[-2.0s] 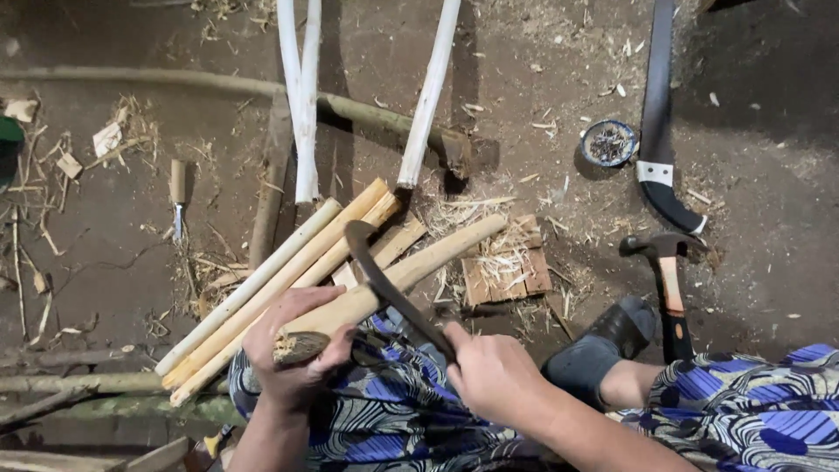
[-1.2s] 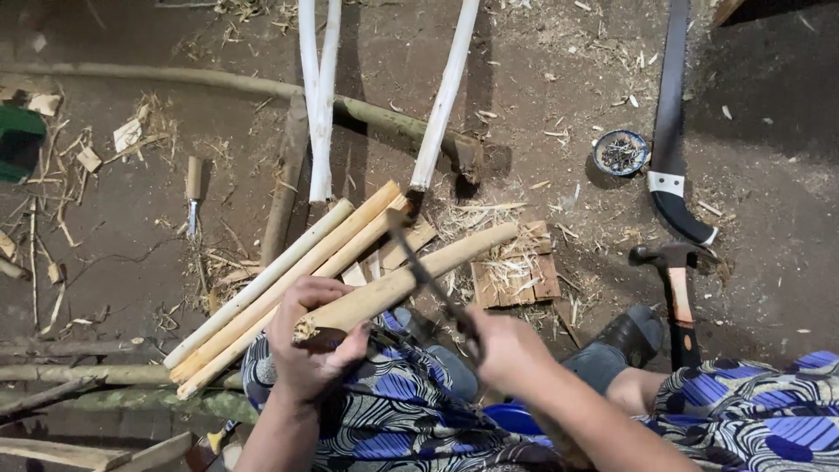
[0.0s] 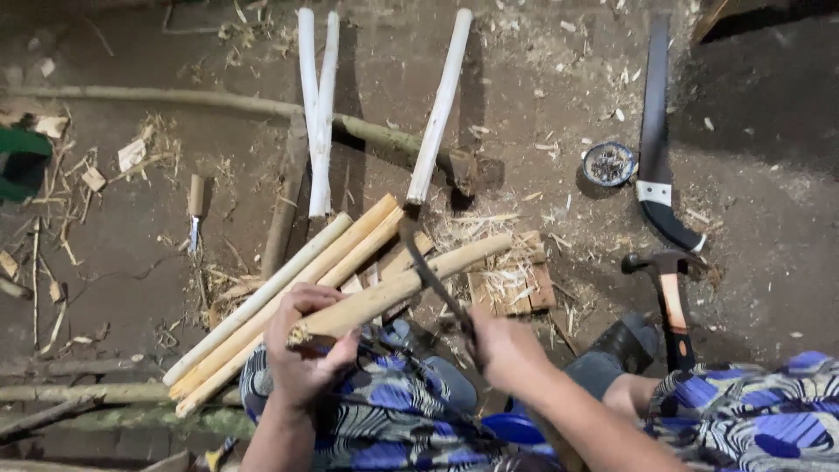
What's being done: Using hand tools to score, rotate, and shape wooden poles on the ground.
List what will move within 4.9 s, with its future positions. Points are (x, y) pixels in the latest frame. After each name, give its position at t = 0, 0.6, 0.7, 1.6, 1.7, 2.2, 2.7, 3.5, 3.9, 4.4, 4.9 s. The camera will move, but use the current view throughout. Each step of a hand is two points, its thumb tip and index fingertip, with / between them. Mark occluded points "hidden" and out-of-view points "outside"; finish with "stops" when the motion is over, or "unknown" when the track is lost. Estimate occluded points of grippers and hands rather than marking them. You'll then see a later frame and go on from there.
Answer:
peeled wooden pole with slanted end: (401, 287) (401, 286) (399, 286) (391, 279) (390, 278) (392, 279) (394, 280) (400, 277) (395, 275) stops
curved billhook with long handle: (465, 321) (458, 336) (465, 328) (516, 308) (515, 308) (484, 315) (514, 312) (499, 313) (497, 312) (499, 309) (475, 319)
left hand: (361, 332)/(334, 305) (356, 334)/(330, 305) (353, 329)/(328, 304) (334, 323)/(310, 296) (335, 321)/(310, 290) (333, 324)/(310, 298) (341, 317)/(322, 293) (350, 322)/(327, 290) (342, 315)/(322, 285) (332, 312)/(313, 284) (324, 314)/(300, 281)
right hand: (474, 335)/(478, 333) (461, 349)/(466, 343) (473, 332)/(468, 335) (501, 307)/(506, 296) (495, 306)/(498, 267) (474, 283)/(474, 327) (502, 308)/(502, 307) (483, 301)/(490, 316) (481, 298)/(477, 300) (488, 300)/(488, 306) (471, 324)/(470, 323)

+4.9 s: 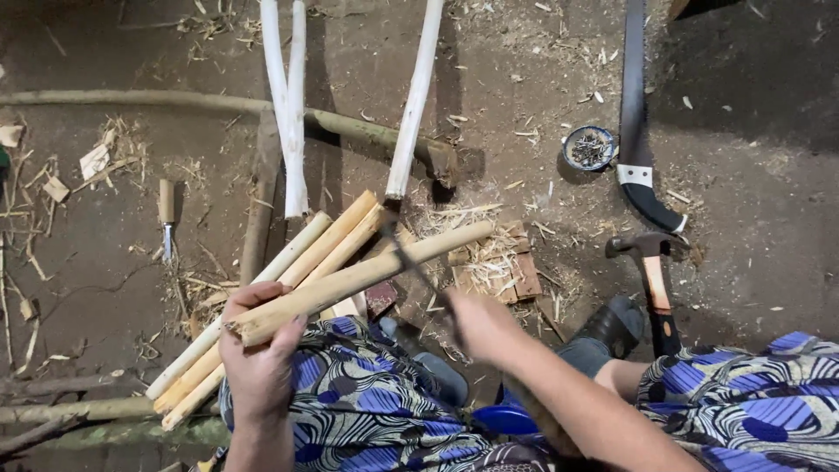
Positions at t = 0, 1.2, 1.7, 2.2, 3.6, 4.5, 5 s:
peeled wooden pole with slanted end: (366, 275) (317, 299) (309, 298) (306, 294) (291, 293) (271, 290) (245, 310)
curved billhook with long handle: (459, 315) (556, 273) stops
square block of wooden slats: (496, 266) (496, 266) (496, 266) (494, 261) (486, 232) (470, 238) (378, 254)
left hand: (298, 323)/(271, 289) (270, 325)/(231, 308) (278, 324)/(239, 306) (286, 320)/(247, 298) (275, 312)/(244, 292) (231, 319)/(193, 311) (199, 384)/(170, 381)
right hand: (455, 320)/(454, 319) (454, 253)/(478, 218) (491, 262)/(483, 254) (480, 252)/(468, 232) (481, 232)/(504, 240) (473, 241)/(485, 244) (402, 273)/(399, 258)

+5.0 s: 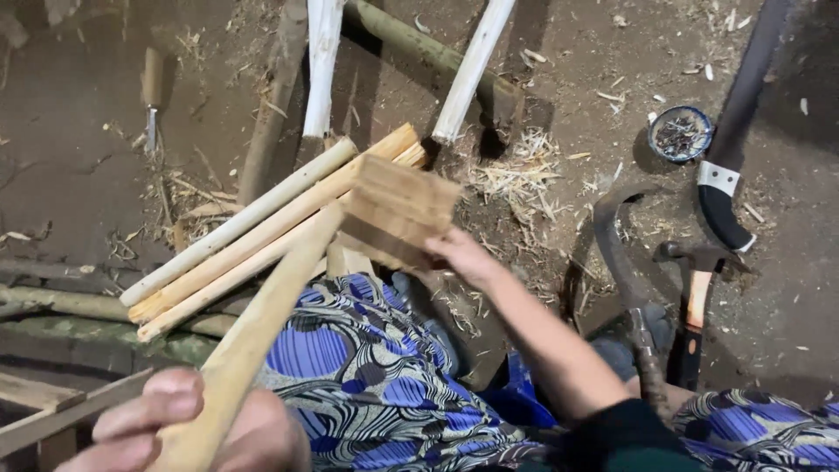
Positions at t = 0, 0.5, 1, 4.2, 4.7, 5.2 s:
peeled wooden pole with slanted end: (262, 321) (274, 306) (282, 294) (393, 415) (343, 426) (293, 438)
square block of wooden slats: (399, 212) (395, 235) (395, 235) (395, 235) (386, 248) (501, 244)
right hand: (426, 243)/(421, 221) (447, 285)/(438, 275) (550, 307)/(547, 303) unknown

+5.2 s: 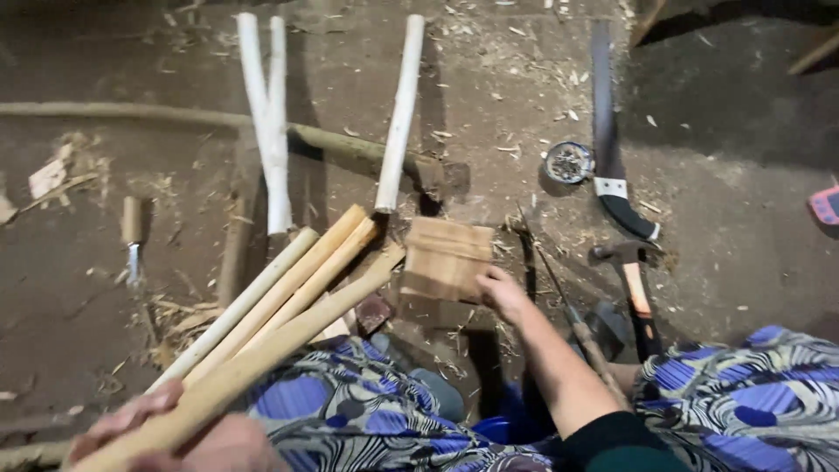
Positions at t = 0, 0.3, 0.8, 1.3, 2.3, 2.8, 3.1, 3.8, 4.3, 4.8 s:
peeled wooden pole with slanted end: (262, 357) (294, 348) (359, 299) (366, 273) (346, 285) (347, 286) (347, 288) (335, 295) stops
curved billhook with long handle: (572, 315) (572, 315) (572, 315) (572, 315) (572, 315) (544, 284) (416, 335) (411, 338) (438, 326) (411, 350)
square block of wooden slats: (447, 260) (479, 267) (450, 266) stops
left hand: (136, 471)/(108, 431) (118, 407)/(112, 375) (281, 313)/(258, 303) (298, 289)/(267, 278) (287, 315)/(251, 290) (292, 321)/(263, 292) (270, 318)/(254, 304) (279, 335)/(242, 327) (274, 331)/(242, 328) (283, 352)/(232, 325)
right hand: (479, 279)/(474, 273) (508, 261)/(508, 248) (457, 377)/(432, 362) (493, 380)/(450, 367) (489, 251)/(493, 226) (526, 279)/(522, 278) (430, 375)/(417, 342) (439, 366)/(414, 326) (442, 340)/(427, 332) (435, 375)/(402, 361)

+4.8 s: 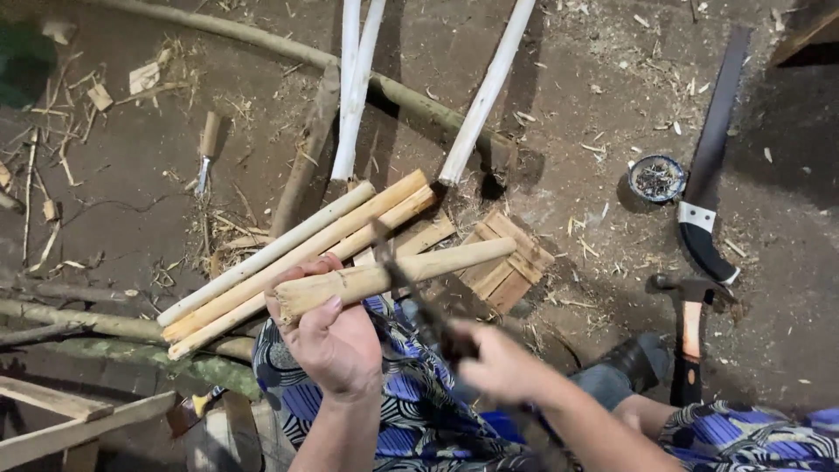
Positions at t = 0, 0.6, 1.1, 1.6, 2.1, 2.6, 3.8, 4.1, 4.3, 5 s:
peeled wooden pole with slanted end: (399, 271) (393, 271) (396, 267) (396, 270) (396, 279) (394, 275) (392, 275) (378, 271) (389, 266) (416, 271)
curved billhook with long handle: (452, 341) (480, 323) (453, 337) (446, 344) (459, 334) (492, 324) (468, 322) (535, 300) (469, 324) (515, 314)
left hand: (336, 310)/(297, 273) (309, 279)/(286, 268) (334, 299)/(297, 273) (328, 279)/(305, 275) (338, 293)/(315, 278) (333, 293)/(310, 264) (310, 275)/(295, 267) (258, 287)/(249, 278) (266, 282)/(252, 274) (363, 310)/(344, 272)
right hand: (464, 368)/(435, 345) (474, 334)/(462, 317) (460, 362)/(448, 357) (455, 373)/(445, 366) (462, 351)/(440, 333) (477, 321)/(473, 318) (459, 333)/(451, 325) (520, 298)/(518, 298) (466, 344)/(464, 336) (493, 308)/(490, 305)

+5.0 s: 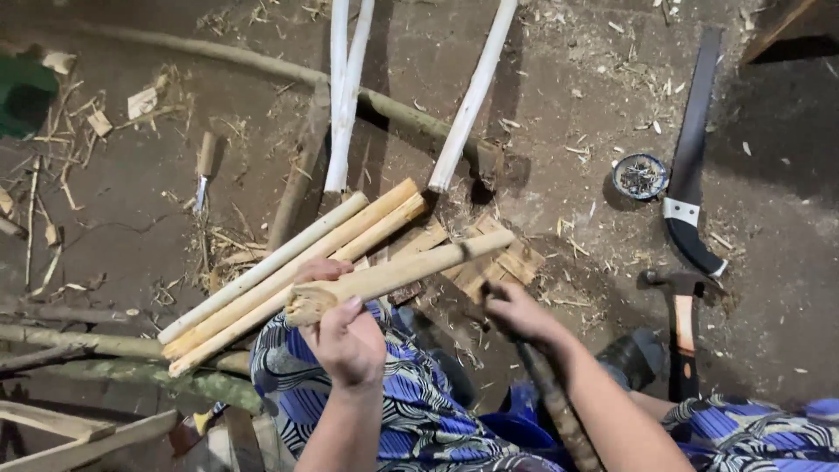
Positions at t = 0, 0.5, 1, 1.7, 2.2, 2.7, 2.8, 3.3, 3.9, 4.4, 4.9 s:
peeled wooden pole with slanted end: (402, 271) (398, 269) (398, 271) (399, 272) (397, 273) (371, 274) (370, 275) (348, 268) (289, 255) (396, 288) (441, 338)
curved billhook with long handle: (505, 312) (510, 312) (513, 314) (506, 316) (515, 316) (540, 306) (537, 308) (584, 310) (560, 309) (606, 404) (464, 438)
left hand: (353, 311)/(333, 274) (340, 299)/(310, 266) (345, 303)/(306, 271) (352, 306)/(313, 272) (352, 294)/(315, 271) (293, 288)/(274, 277) (285, 292)/(268, 283) (238, 289)/(222, 281) (397, 268)/(391, 245) (407, 338)/(413, 290) (380, 421)/(383, 396)
right hand: (487, 310)/(484, 307) (489, 304)/(489, 304) (491, 305)/(486, 304) (486, 310)/(481, 308) (492, 306)/(493, 309) (522, 293)/(521, 294) (518, 301)/(513, 297) (555, 281)/(567, 240) (537, 308)/(530, 275) (580, 431)/(595, 329) (457, 470)/(455, 439)

